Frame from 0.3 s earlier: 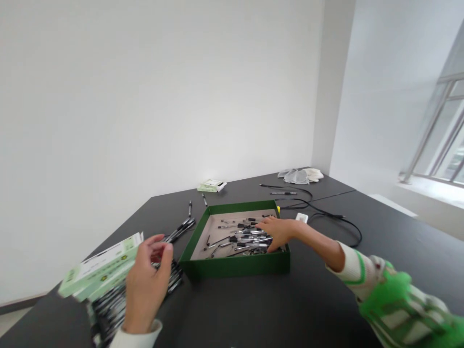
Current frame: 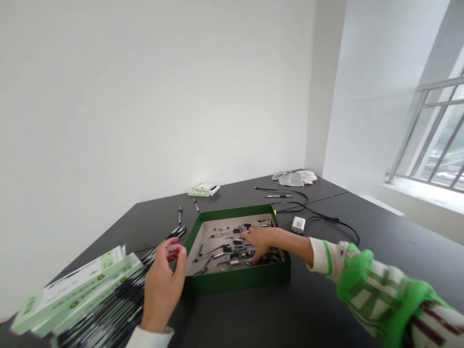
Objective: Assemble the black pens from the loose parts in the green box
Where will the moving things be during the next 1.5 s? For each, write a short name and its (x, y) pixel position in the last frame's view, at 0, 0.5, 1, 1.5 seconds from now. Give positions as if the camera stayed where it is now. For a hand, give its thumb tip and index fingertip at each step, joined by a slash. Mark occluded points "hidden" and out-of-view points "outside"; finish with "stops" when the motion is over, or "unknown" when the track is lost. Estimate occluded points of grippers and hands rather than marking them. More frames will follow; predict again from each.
left hand: (184, 246)/(178, 240) (197, 258)/(192, 248) (200, 264)/(197, 252) (200, 263)/(198, 254)
right hand: (249, 254)/(244, 243) (250, 236)/(249, 231) (258, 246)/(257, 244) (254, 255)/(253, 250)

